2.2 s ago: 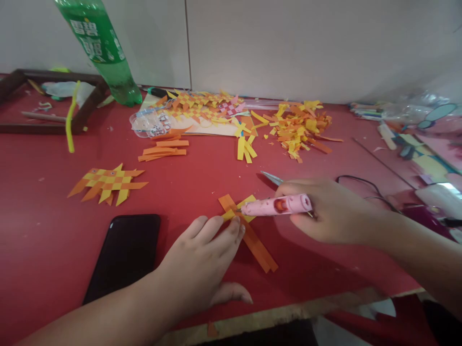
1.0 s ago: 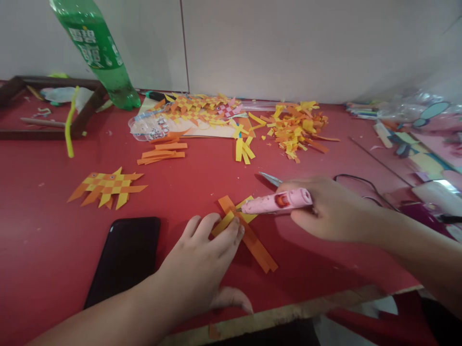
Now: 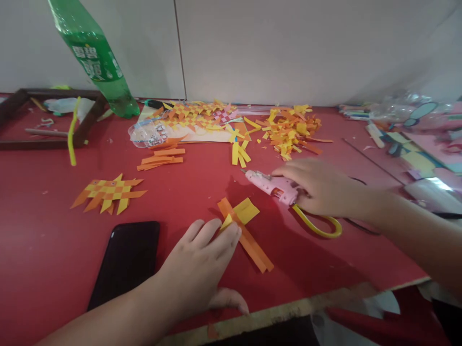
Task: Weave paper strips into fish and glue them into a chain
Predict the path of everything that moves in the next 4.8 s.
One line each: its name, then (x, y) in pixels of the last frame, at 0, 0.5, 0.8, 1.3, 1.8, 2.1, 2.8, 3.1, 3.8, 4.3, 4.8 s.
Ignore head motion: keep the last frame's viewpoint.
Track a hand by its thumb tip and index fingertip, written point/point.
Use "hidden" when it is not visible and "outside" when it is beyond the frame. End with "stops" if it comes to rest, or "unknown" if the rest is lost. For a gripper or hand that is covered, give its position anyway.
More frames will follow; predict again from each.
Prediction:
pink hot glue gun: (276, 189) (292, 194) (292, 194) (292, 194) (292, 194) (292, 194) (292, 194) (292, 194) (292, 194) (292, 194) (275, 200)
right hand: (296, 192)/(274, 184) (260, 201)/(249, 200) (230, 220)/(222, 217) (240, 215)/(236, 212) (242, 200)/(240, 203) (241, 203)/(244, 207) (243, 203)/(245, 207) (247, 222)/(242, 218) (245, 225)/(236, 213) (268, 213)/(251, 208) (289, 201)/(272, 193)

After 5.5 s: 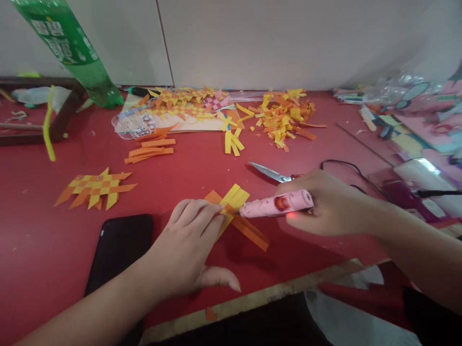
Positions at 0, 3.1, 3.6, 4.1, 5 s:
pink hot glue gun: (280, 205) hidden hidden (261, 201) (282, 191)
left hand: (247, 296)/(230, 218) (217, 224)/(227, 220) (216, 226)/(228, 219) (217, 227)/(229, 220) (218, 232)/(222, 228)

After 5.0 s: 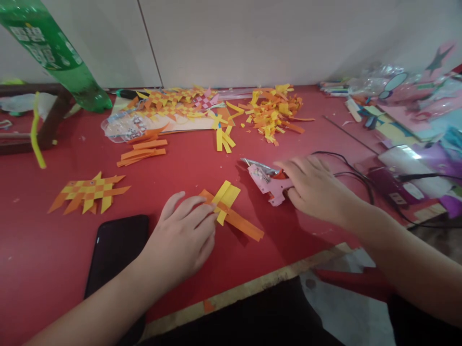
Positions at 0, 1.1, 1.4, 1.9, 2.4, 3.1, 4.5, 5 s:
partly woven yellow and orange paper strips: (224, 208) (220, 208) (219, 206) (221, 205) (221, 204) (220, 208) (217, 213) (214, 210)
left hand: (211, 228)/(216, 224) (202, 232)/(218, 216) (203, 230)/(216, 220) (207, 237)/(218, 217) (205, 233)/(219, 212) (211, 225)/(220, 214) (214, 233)/(218, 222) (215, 233)/(215, 226)
right hand: (292, 182)/(277, 166) (228, 221)/(224, 227) (225, 214)/(227, 216) (229, 205)/(238, 215) (228, 208)/(235, 216) (237, 226)/(226, 221) (234, 221)/(222, 222) (227, 210)/(221, 212)

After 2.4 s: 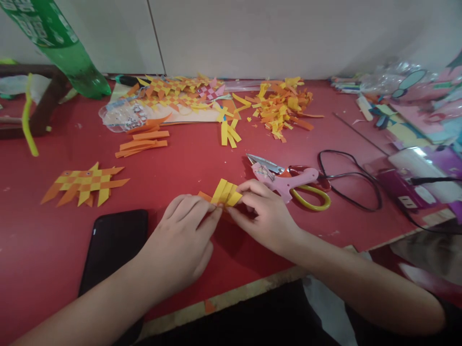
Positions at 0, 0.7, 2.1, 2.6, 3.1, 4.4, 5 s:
partly woven yellow and orange paper strips: (225, 201) (224, 205) (221, 210) (217, 207) stops
left hand: (207, 231)/(223, 210) (214, 222)/(223, 212) (217, 231)/(222, 219) (218, 231)/(218, 223) (218, 230)/(217, 226) (214, 230)/(219, 223) (213, 232)/(220, 224)
right hand: (232, 206)/(240, 214) (241, 225)/(230, 219) (239, 219)/(226, 220) (230, 208)/(224, 209) (231, 206)/(226, 209) (234, 225)/(216, 213) (236, 222)/(221, 210)

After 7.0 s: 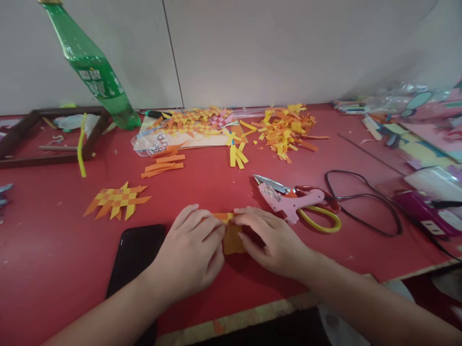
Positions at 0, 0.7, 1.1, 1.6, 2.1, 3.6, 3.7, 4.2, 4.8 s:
left hand: (221, 241)/(228, 229) (220, 241)/(227, 231) (223, 245)/(228, 238) (216, 245)/(227, 240) (218, 244)/(227, 240) (224, 255)/(232, 245) (224, 255)/(232, 246) (223, 255)/(230, 243) (231, 260)/(233, 246)
right hand: (243, 233)/(235, 226) (241, 243)/(231, 233) (241, 238)/(232, 238) (236, 235)/(230, 233) (238, 231)/(230, 234) (239, 224)/(229, 204) (239, 224)/(229, 204) (242, 225)/(236, 212) (247, 243)/(232, 240)

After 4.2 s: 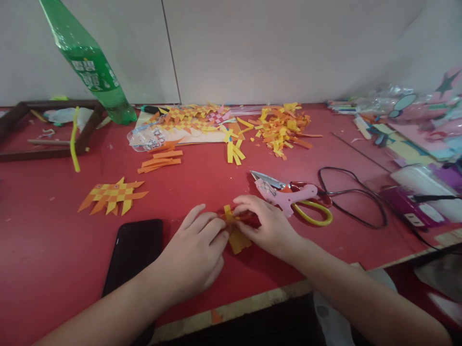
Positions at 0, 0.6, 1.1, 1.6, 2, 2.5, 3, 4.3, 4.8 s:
partly woven yellow and orange paper strips: (234, 227) (231, 224) (228, 227) (228, 227) (228, 227) (227, 229) (240, 246) (229, 228) (227, 229)
folded orange paper strip: hidden hidden hidden hidden (167, 148) (212, 192) (229, 227) (243, 219) (233, 228)
left hand: (221, 248)/(228, 236) (228, 252)/(230, 239) (165, 149)/(167, 148) (171, 149)/(174, 148) (167, 144)/(168, 145) (212, 185)/(200, 197) (236, 217)/(221, 226) (227, 253)/(224, 234) (226, 251)/(227, 232)
right hand: (239, 219)/(233, 206) (244, 235)/(229, 233) (241, 228)/(232, 230) (240, 227)/(232, 231) (240, 227)/(232, 230) (240, 227)/(233, 220) (243, 231)/(235, 231) (248, 223)/(234, 219) (246, 223)/(237, 223)

